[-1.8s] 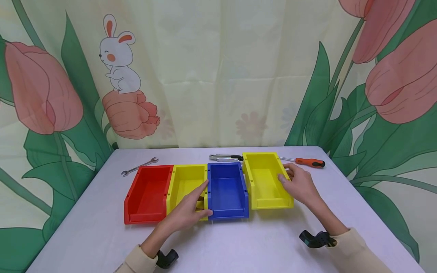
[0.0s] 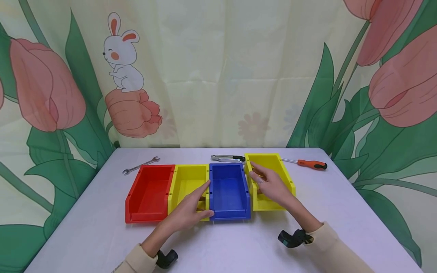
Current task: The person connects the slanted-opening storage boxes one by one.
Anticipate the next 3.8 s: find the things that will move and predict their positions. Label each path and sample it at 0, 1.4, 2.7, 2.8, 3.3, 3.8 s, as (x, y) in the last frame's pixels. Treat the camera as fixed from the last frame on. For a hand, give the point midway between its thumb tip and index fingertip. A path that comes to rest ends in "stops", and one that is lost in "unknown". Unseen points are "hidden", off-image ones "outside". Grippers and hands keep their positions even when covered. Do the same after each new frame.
right hand: (252, 168) (251, 173) (250, 175) stops

